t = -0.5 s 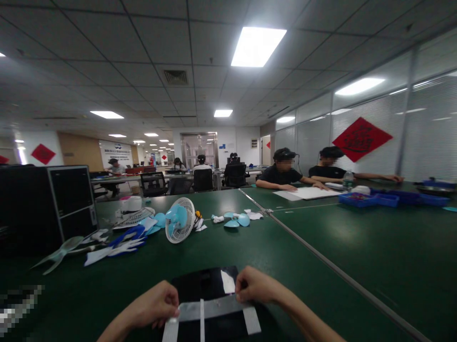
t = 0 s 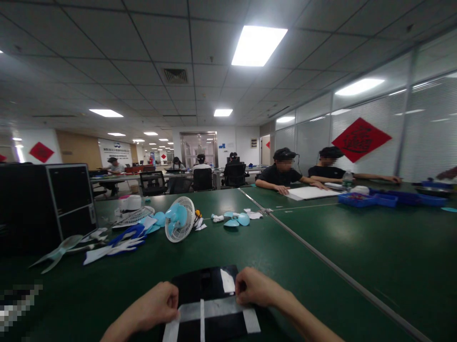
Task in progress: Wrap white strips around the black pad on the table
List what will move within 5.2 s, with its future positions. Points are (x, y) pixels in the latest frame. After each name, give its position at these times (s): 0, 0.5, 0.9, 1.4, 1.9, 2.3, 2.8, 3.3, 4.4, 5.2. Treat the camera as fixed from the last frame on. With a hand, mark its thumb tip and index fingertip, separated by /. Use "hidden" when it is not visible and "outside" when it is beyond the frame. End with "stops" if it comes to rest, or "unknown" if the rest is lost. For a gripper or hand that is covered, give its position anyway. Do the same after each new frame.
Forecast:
black glossy pad: (207, 305) (207, 305) (207, 305) (207, 305) (207, 305) (207, 305) (207, 305) (207, 305) (281, 272) (315, 275)
white strip with tabs: (204, 309) (204, 309) (203, 309) (203, 310) (203, 309) (204, 309) (204, 309) (204, 309) (266, 261) (301, 266)
left hand: (176, 315)/(175, 315) (188, 312)/(205, 316) (186, 314)/(203, 319) (187, 314)/(200, 320) (184, 314)/(203, 319) (180, 317)/(191, 323) (176, 318)/(183, 327) (176, 315)/(181, 318) (154, 284)/(156, 280) (154, 285)/(156, 280)
right hand: (242, 303)/(237, 300) (243, 304)/(239, 300) (223, 327)/(205, 330) outside outside/(203, 320) (242, 324)/(228, 318) (246, 320)/(234, 317) (234, 302)/(229, 298) (279, 251)/(279, 253) (321, 258)/(321, 257)

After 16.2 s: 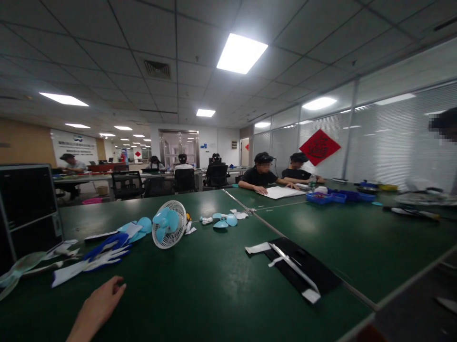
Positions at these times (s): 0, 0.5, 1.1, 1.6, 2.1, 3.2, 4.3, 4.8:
black glossy pad: (298, 264) (298, 264) (298, 264) (298, 264) (298, 264) (298, 264) (243, 277) (214, 294)
white strip with tabs: (284, 257) (284, 257) (284, 257) (285, 258) (279, 254) (245, 240) stops
left hand: (123, 285)/(123, 285) (118, 285)/(118, 285) (118, 286)/(118, 286) (119, 285)/(117, 285) (119, 286)/(119, 285) (119, 287)/(119, 286) (126, 284)/(125, 282) (175, 284)/(172, 268)

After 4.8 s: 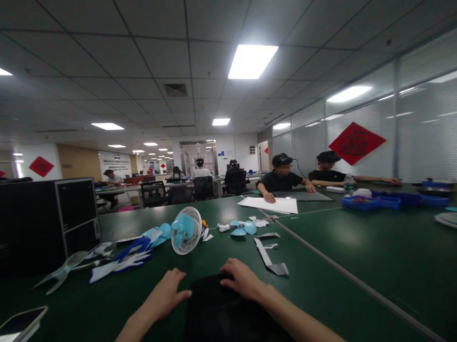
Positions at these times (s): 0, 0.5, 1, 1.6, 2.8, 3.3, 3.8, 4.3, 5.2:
black glossy pad: (230, 309) (227, 303) (226, 298) (229, 302) stops
white strip with tabs: (263, 249) (263, 248) (273, 223) (222, 258) (223, 307) stops
left hand: (190, 293)/(187, 275) (202, 308)/(198, 281) (202, 299)/(196, 276) (183, 255)/(190, 251) (198, 317)/(196, 319) (196, 316)/(197, 318) (204, 314)/(225, 311) (205, 314)/(226, 316) (207, 315)/(225, 318)
right hand: (226, 273)/(224, 264) (271, 264)/(269, 258) (287, 237)/(282, 238) (251, 263)/(249, 267) (256, 299)/(253, 295) (257, 299)/(253, 294) (256, 300)/(253, 293) (239, 316)/(223, 321) (238, 331)/(230, 336)

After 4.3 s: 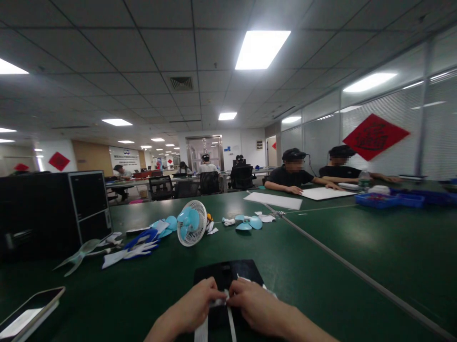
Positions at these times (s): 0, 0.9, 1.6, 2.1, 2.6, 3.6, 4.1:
black glossy pad: (232, 294) (232, 294) (232, 294) (232, 294) (232, 294) (231, 294) (293, 272)
white strip with tabs: (228, 297) (228, 296) (228, 297) (228, 297) (228, 296) (228, 297) (280, 261)
left hand: (209, 304)/(230, 307) (211, 305)/(230, 309) (207, 304)/(215, 306) (200, 307)/(207, 306) (199, 308)/(206, 305) (165, 276)/(166, 278) (166, 278)/(168, 278)
right hand: (244, 308)/(227, 311) (242, 323)/(234, 327) (249, 304)/(243, 304) (260, 299)/(256, 295) (264, 297)/(258, 292) (229, 274)/(224, 268) (293, 250)/(289, 251)

